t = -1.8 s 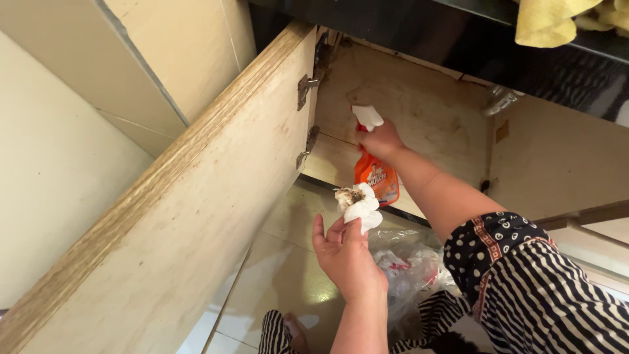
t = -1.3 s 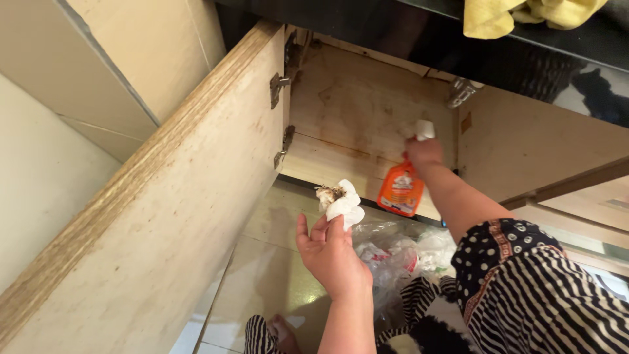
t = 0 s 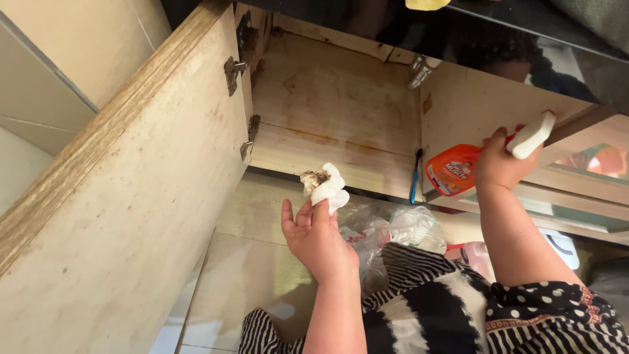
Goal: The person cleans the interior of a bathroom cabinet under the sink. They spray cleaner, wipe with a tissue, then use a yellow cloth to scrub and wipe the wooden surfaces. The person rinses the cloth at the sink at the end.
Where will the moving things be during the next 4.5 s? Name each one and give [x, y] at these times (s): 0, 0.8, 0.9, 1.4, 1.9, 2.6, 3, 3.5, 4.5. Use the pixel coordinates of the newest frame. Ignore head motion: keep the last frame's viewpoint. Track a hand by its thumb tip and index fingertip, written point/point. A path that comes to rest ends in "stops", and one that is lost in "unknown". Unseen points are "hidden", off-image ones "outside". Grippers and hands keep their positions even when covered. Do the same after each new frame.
orange spray bottle: [468, 165] [253, 208] [249, 223] [257, 239] [264, 255] stops
soiled white tissue: [325, 187] [273, 199] [270, 199] [271, 200] [281, 191] [319, 170] [398, 134] [385, 125] [352, 127]
left hand: [324, 202]/[285, 200] [273, 217]/[237, 217] [269, 215]/[236, 215] [270, 219]/[234, 219] [281, 211]/[245, 214] [325, 189]/[284, 198] [299, 204]/[259, 184] [315, 184]/[280, 162] [318, 151]/[307, 134]
right hand: [502, 130]/[518, 129] [261, 240]/[255, 226] [270, 251]/[265, 238] [275, 268]/[270, 260] [312, 203]/[303, 192] [333, 178]/[334, 173] [399, 136]/[405, 127] [387, 126]/[388, 120] [359, 136]/[351, 127]

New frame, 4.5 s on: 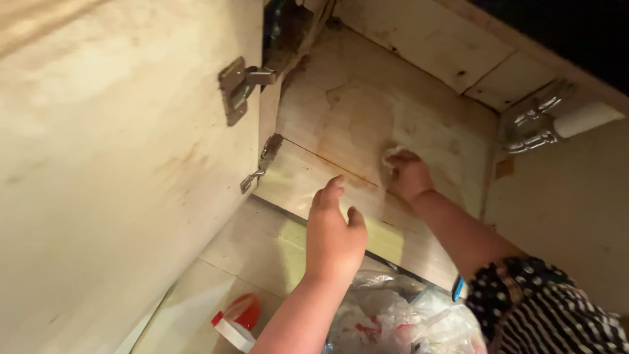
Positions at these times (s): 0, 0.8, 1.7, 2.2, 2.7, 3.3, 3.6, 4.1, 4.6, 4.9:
soiled white tissue: [392, 157] [382, 115] [370, 176] [422, 238] [440, 255] [437, 260] [478, 251] [478, 257] [491, 252] [490, 248]
blue and black toothbrush: [458, 286] [458, 286] [458, 286] [458, 286] [458, 286] [458, 286] [458, 286] [544, 277] [497, 267] [473, 285]
left hand: [350, 209]/[339, 179] [323, 204]/[311, 179] [345, 195]/[337, 165] [449, 336]/[424, 281] outside outside [414, 289]/[389, 285] [453, 268]/[436, 265] [442, 265]/[429, 268] [384, 272]/[368, 280]
right hand: [399, 171]/[391, 158] [383, 135]/[380, 127] [387, 180]/[379, 170] [436, 241]/[429, 228] [452, 260]/[445, 244] [448, 264]/[444, 250] [480, 266]/[479, 253] [488, 266]/[482, 250] [501, 265]/[495, 246] [497, 259]/[493, 241]

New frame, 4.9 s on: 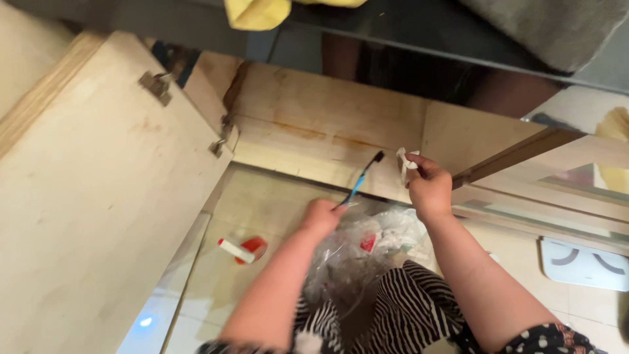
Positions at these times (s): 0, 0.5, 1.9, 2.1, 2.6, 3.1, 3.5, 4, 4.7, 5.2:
soiled white tissue: [406, 164] [392, 174] [417, 119] [426, 118] [425, 134] [423, 149] [377, 168] [380, 169] [326, 158] [354, 170]
blue and black toothbrush: [360, 181] [231, 308] [228, 283] stops
left hand: [345, 208]/[336, 217] [239, 337]/[241, 339] [358, 160]/[338, 131] [352, 173]/[334, 140] [340, 175]/[322, 144] [328, 179]/[310, 147] [324, 185]/[306, 155] [321, 182]/[302, 153] [318, 196]/[299, 178] [353, 225]/[344, 206]
right hand: [412, 171]/[408, 159] [394, 180]/[389, 169] [409, 134]/[407, 129] [411, 130]/[410, 126] [397, 173]/[395, 170] [412, 163]/[412, 160] [377, 180]/[374, 172] [369, 186]/[371, 183] [338, 157]/[329, 150] [367, 170]/[361, 158]

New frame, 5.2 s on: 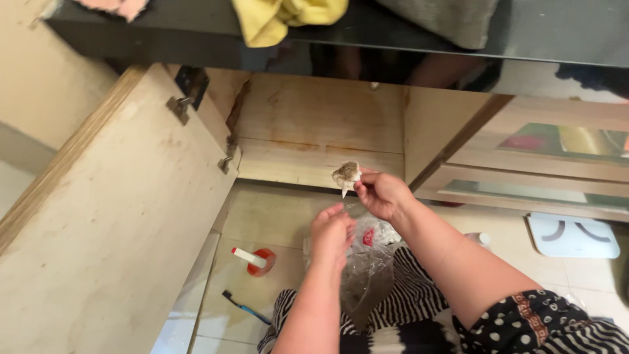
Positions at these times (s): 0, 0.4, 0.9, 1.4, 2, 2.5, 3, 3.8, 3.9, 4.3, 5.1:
soiled white tissue: [346, 176] [344, 169] [324, 172] [240, 111] [234, 106] [237, 109] [241, 128] [241, 103] [250, 121] [256, 136] [256, 136]
left hand: [352, 222]/[342, 208] [329, 227]/[321, 211] [286, 205]/[268, 194] [271, 208]/[251, 196] [265, 211]/[245, 198] [263, 211]/[244, 199] [263, 207]/[244, 195] [265, 203]/[247, 193] [265, 203]/[247, 193] [262, 201]/[242, 190] [262, 200]/[244, 186]
right hand: [357, 174]/[351, 165] [357, 170]/[349, 166] [327, 171]/[326, 166] [241, 116]/[238, 106] [238, 117]/[238, 109] [241, 116]/[241, 109] [244, 143]/[238, 137] [245, 121]/[240, 113] [251, 130]/[248, 122] [259, 137]/[255, 131] [268, 152]/[255, 149]

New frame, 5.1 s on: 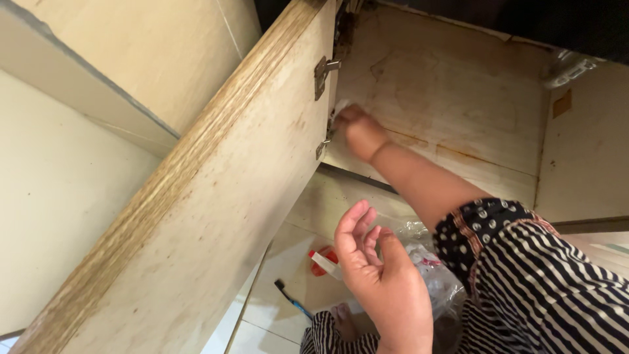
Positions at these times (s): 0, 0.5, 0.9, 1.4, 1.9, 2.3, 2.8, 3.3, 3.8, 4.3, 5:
soiled white tissue: [341, 109] [341, 106] [335, 114] [377, 116] [385, 155] [380, 154] [329, 125] [352, 104] [336, 115] [335, 142] [370, 52]
left hand: [387, 235]/[363, 207] [389, 234]/[365, 206] [393, 235]/[369, 206] [398, 231]/[378, 204] [398, 231]/[375, 202] [400, 231]/[377, 203] [374, 237]/[347, 211] [367, 237]/[341, 211] [367, 238]/[343, 214] [366, 237]/[342, 212] [346, 254]/[318, 228]
right hand: [351, 134]/[335, 125] [348, 128]/[336, 121] [342, 138]/[333, 132] [383, 117]/[378, 108] [396, 152]/[399, 148] [382, 159]/[384, 152] [336, 132]/[325, 129] [357, 111]/[357, 103] [348, 122]/[343, 115] [336, 133]/[341, 134] [376, 72]/[379, 51]

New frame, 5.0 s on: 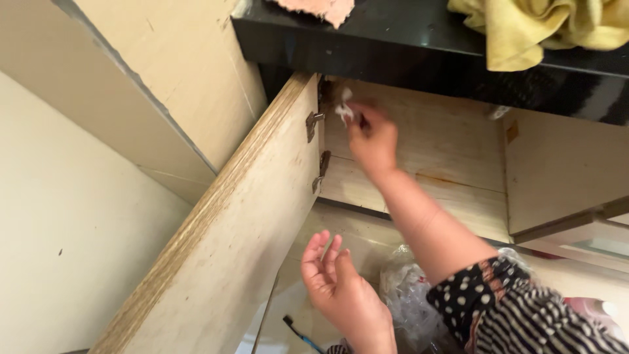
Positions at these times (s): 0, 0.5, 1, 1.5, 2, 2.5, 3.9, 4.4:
soiled white tissue: [344, 108] [323, 99] [329, 91] [330, 92] [319, 93] [323, 91] hidden [306, 93]
left hand: [343, 255]/[319, 238] [345, 255]/[322, 237] [349, 254]/[328, 235] [353, 255]/[332, 234] [352, 253]/[331, 233] [354, 252]/[331, 232] [368, 244]/[348, 226] [372, 245]/[349, 228]
right hand: [351, 122]/[350, 107] [347, 111]/[326, 99] [340, 98]/[330, 85] [340, 86]/[337, 70] [336, 100]/[327, 94] [338, 99]/[327, 84] [320, 71]/[334, 56] [311, 89]/[308, 80]

